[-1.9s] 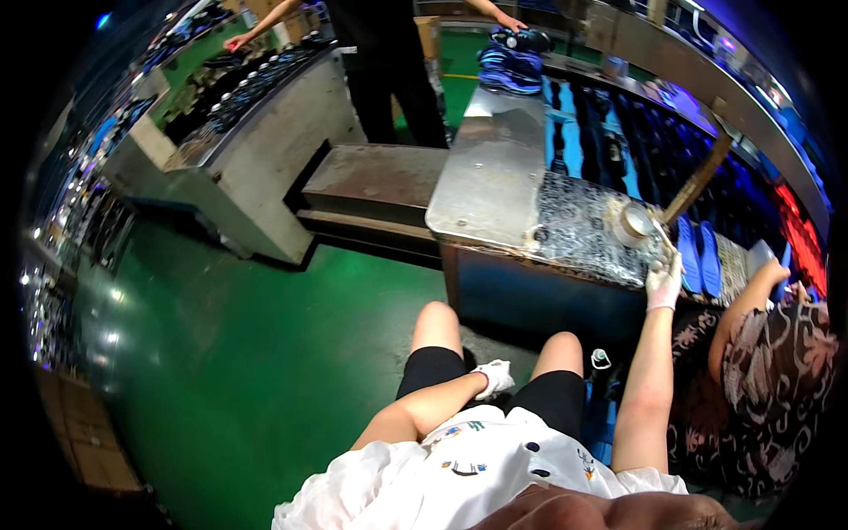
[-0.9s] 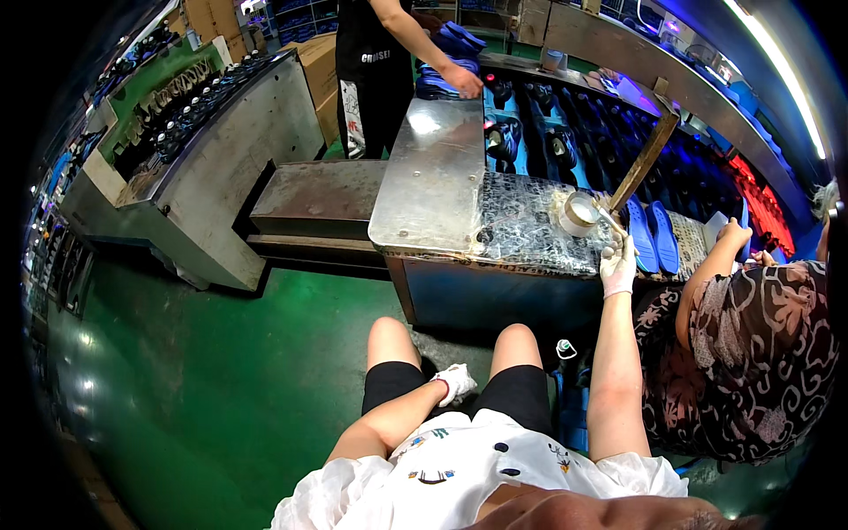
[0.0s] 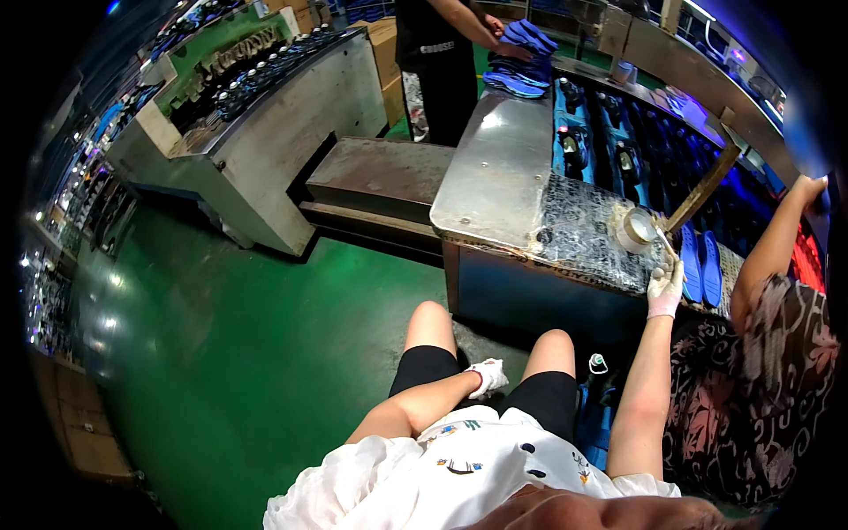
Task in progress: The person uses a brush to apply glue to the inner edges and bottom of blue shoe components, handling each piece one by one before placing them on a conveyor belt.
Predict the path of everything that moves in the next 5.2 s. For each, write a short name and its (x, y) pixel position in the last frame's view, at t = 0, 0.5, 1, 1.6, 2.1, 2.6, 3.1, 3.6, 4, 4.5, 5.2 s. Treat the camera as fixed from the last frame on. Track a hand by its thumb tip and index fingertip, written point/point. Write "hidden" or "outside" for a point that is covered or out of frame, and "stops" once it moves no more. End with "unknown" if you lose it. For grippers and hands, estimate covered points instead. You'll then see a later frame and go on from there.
wooden-handled glue brush: (665, 242) (666, 246) (660, 240) (664, 246) (663, 244) (657, 260) (602, 349) (581, 346) (573, 346) (603, 354) (560, 362)
blue shoe sole: hidden hidden (516, 95) (516, 95) (521, 173) (508, 245) (490, 241) (496, 248) (497, 246) (518, 237) (713, 269)
left hand: (497, 384)/(493, 381) (494, 386)/(495, 387) (495, 388)/(492, 386) (538, 270)/(537, 255) (511, 210)/(510, 200) (479, 258)/(475, 254) (523, 281)/(498, 258) (528, 292)/(500, 268) (533, 294)/(505, 268) (539, 286)/(523, 260) (688, 273)/(682, 264)
right hand: (681, 260)/(674, 252) (680, 264)/(674, 255) (678, 258)/(672, 253) (681, 267)/(675, 259) (679, 264)/(674, 259) (684, 281)/(670, 275) (610, 355)/(610, 346) (578, 350)/(586, 344) (578, 345)/(580, 343) (615, 353)/(614, 348) (570, 360)/(564, 361)

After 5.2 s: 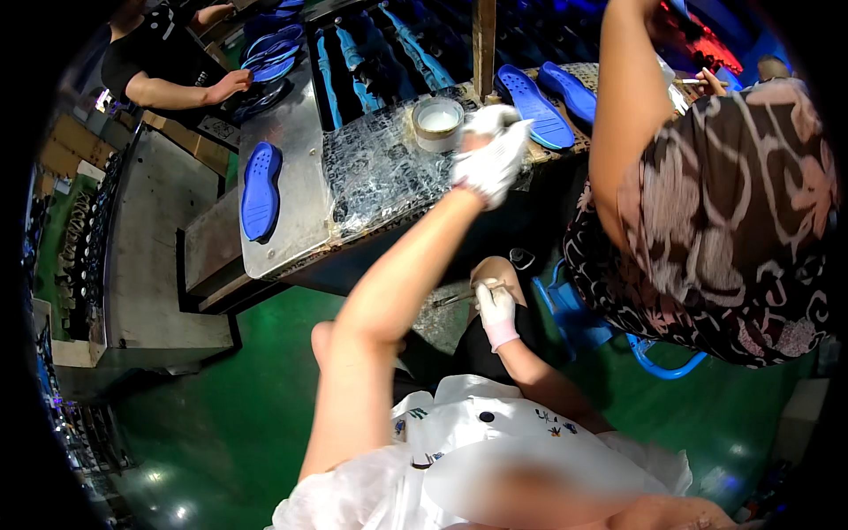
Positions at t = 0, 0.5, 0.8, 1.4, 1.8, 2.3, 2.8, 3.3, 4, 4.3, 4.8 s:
wooden-handled glue brush: (470, 293) (456, 298) (456, 297) (394, 337) (397, 329) (404, 338) (371, 297) (395, 309) (402, 311) (521, 314) (512, 297)
blue shoe sole: (261, 191) (258, 193) (237, 221) (250, 302) (264, 300) (266, 298) (330, 284) (350, 288) (349, 275) (494, 251) (528, 96)
left hand: (530, 125)/(517, 120) (244, 204)/(229, 225) (226, 238)/(224, 251) (323, 303)/(286, 306) (338, 305)/(297, 308) (341, 304)/(296, 304) (372, 312)/(354, 291) (392, 322)/(374, 295) (387, 314)/(371, 293) (500, 286)/(494, 267) (406, 202)/(414, 187)
right hand: (478, 285)/(474, 288) (468, 288)/(464, 290) (465, 287)/(463, 291) (416, 337)/(394, 333) (407, 329)/(394, 327) (413, 339)/(400, 334) (403, 322)/(376, 320) (421, 318)/(399, 305) (437, 339)/(419, 335) (572, 362)/(552, 343) (548, 323)/(540, 305)

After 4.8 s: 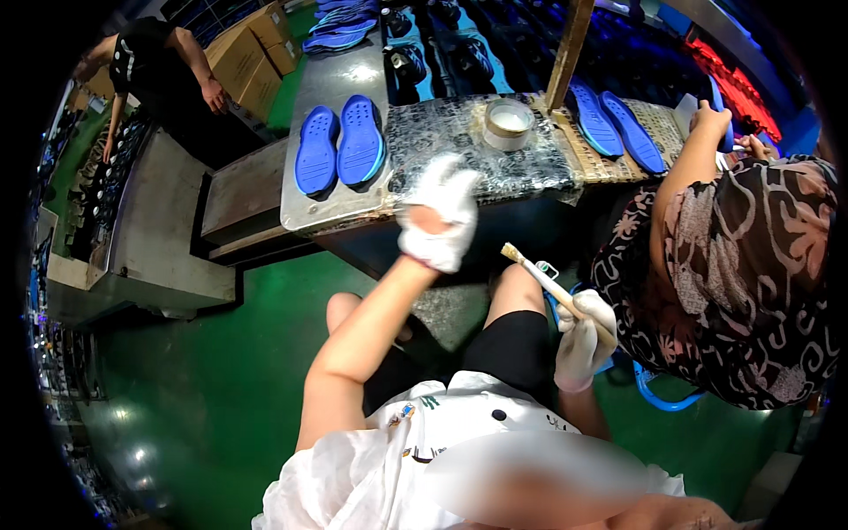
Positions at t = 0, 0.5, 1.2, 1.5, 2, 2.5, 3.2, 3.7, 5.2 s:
wooden-handled glue brush: (554, 289) (534, 98) (560, 141) (477, 272) (469, 272) (476, 268) (501, 295) hidden (514, 274)
blue shoe sole: (359, 139) (356, 188) (310, 194) (304, 195) (317, 199) (332, 192) (469, 189) (624, 132) (641, 141)
blue shoe sole: (317, 150) (317, 150) (317, 150) (317, 150) (317, 150) (317, 150) (317, 150) (317, 150) (301, 221)
left hand: (463, 188)/(475, 174) (370, 242)/(361, 235) (361, 224)/(340, 209) (381, 227)/(336, 224) (393, 239)/(351, 227) (404, 240)/(363, 220) (484, 238)/(476, 227) (633, 161)/(626, 162) (344, 227)/(314, 226)
right hand: (582, 318)/(578, 300) (539, 86)/(546, 93) (554, 139)/(555, 140) (492, 273)/(485, 260) (472, 269)/(468, 262) (475, 265)/(477, 270) (496, 283)/(499, 285) (486, 285)/(486, 283) (510, 272)/(509, 267)

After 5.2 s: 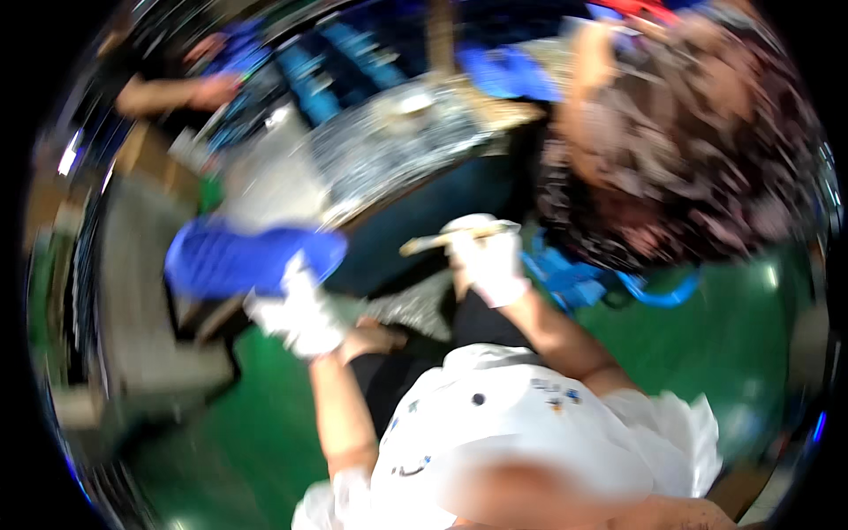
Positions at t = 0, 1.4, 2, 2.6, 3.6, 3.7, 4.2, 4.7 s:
wooden-handled glue brush: (457, 237) (446, 255) (445, 290) hidden hidden hidden (424, 277) hidden
blue shoe sole: (254, 260) (286, 262) (291, 243) (503, 116) (501, 95) stops
left hand: (293, 251)/(268, 262) (335, 263)/(291, 272) (295, 255)/(321, 250) (515, 135)/(497, 143) (509, 121)/(504, 135) (501, 153)/(499, 166) (360, 307)/(373, 317) (390, 305)/(390, 313)
right hand: (453, 237)/(450, 233) (445, 252)/(442, 248) (440, 285)/(444, 287) (435, 283)/(436, 279) (432, 282)/(442, 285) (433, 283)/(441, 283) (420, 284)/(417, 277) (414, 292)/(409, 282)

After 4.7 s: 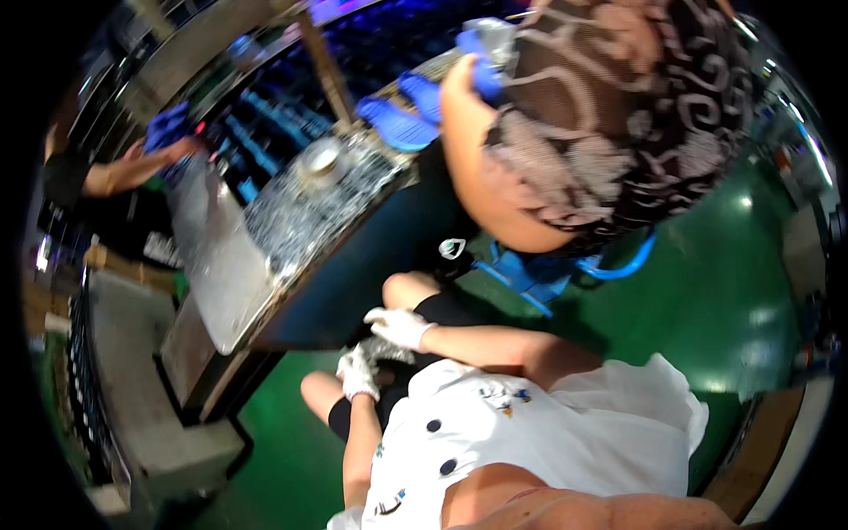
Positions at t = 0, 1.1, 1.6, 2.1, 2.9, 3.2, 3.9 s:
wooden-handled glue brush: hidden (393, 325) (380, 339) (393, 326) (394, 323) (381, 297) (343, 331)
blue shoe sole: hidden hidden hidden (221, 243) (266, 303) (248, 338) (250, 351)
left hand: (359, 345)/(363, 353) (348, 343)/(362, 352) (342, 354)/(356, 364) (311, 332)/(290, 330) (273, 317)/(278, 315) (280, 332)/(271, 332) (295, 339)/(259, 349)
right hand: (373, 327)/(367, 320) (393, 324)/(388, 320) (380, 336)/(375, 334) (390, 326)/(387, 325) (393, 321)/(388, 318) (388, 291)/(384, 287) (346, 329)/(336, 328)

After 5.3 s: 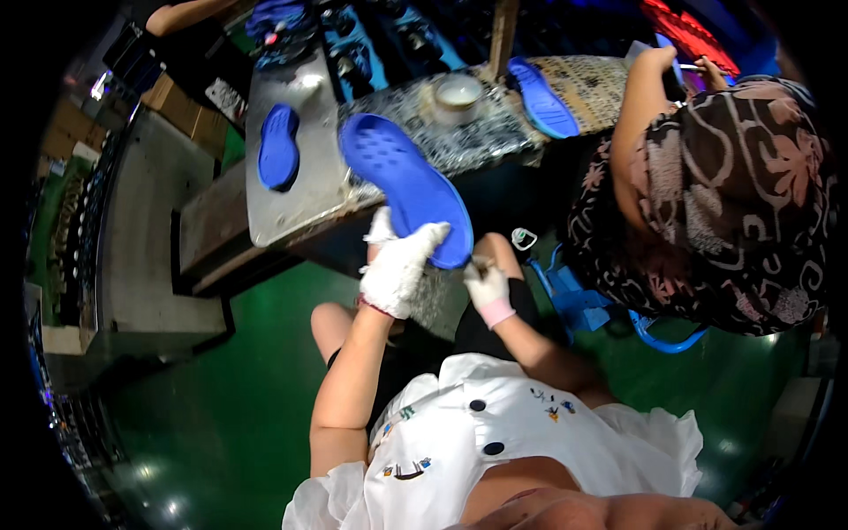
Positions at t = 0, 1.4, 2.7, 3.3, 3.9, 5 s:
wooden-handled glue brush: (474, 265) (456, 270) (444, 287) (442, 292) (451, 271) hidden
blue shoe sole: (407, 188) (570, 97) stops
blue shoe sole: (278, 146) (249, 200) (296, 261) (294, 260) (296, 262) (487, 209)
left hand: (443, 223)/(422, 203) (262, 240)/(251, 234) (354, 272)/(307, 277) (356, 269)/(306, 275) (354, 271)/(306, 275) (490, 233)/(485, 224)
right hand: (466, 262)/(466, 262) (460, 261)/(459, 266) (448, 288)/(442, 281) (446, 288)/(442, 289) (453, 273)/(450, 269) (445, 274)/(449, 246)

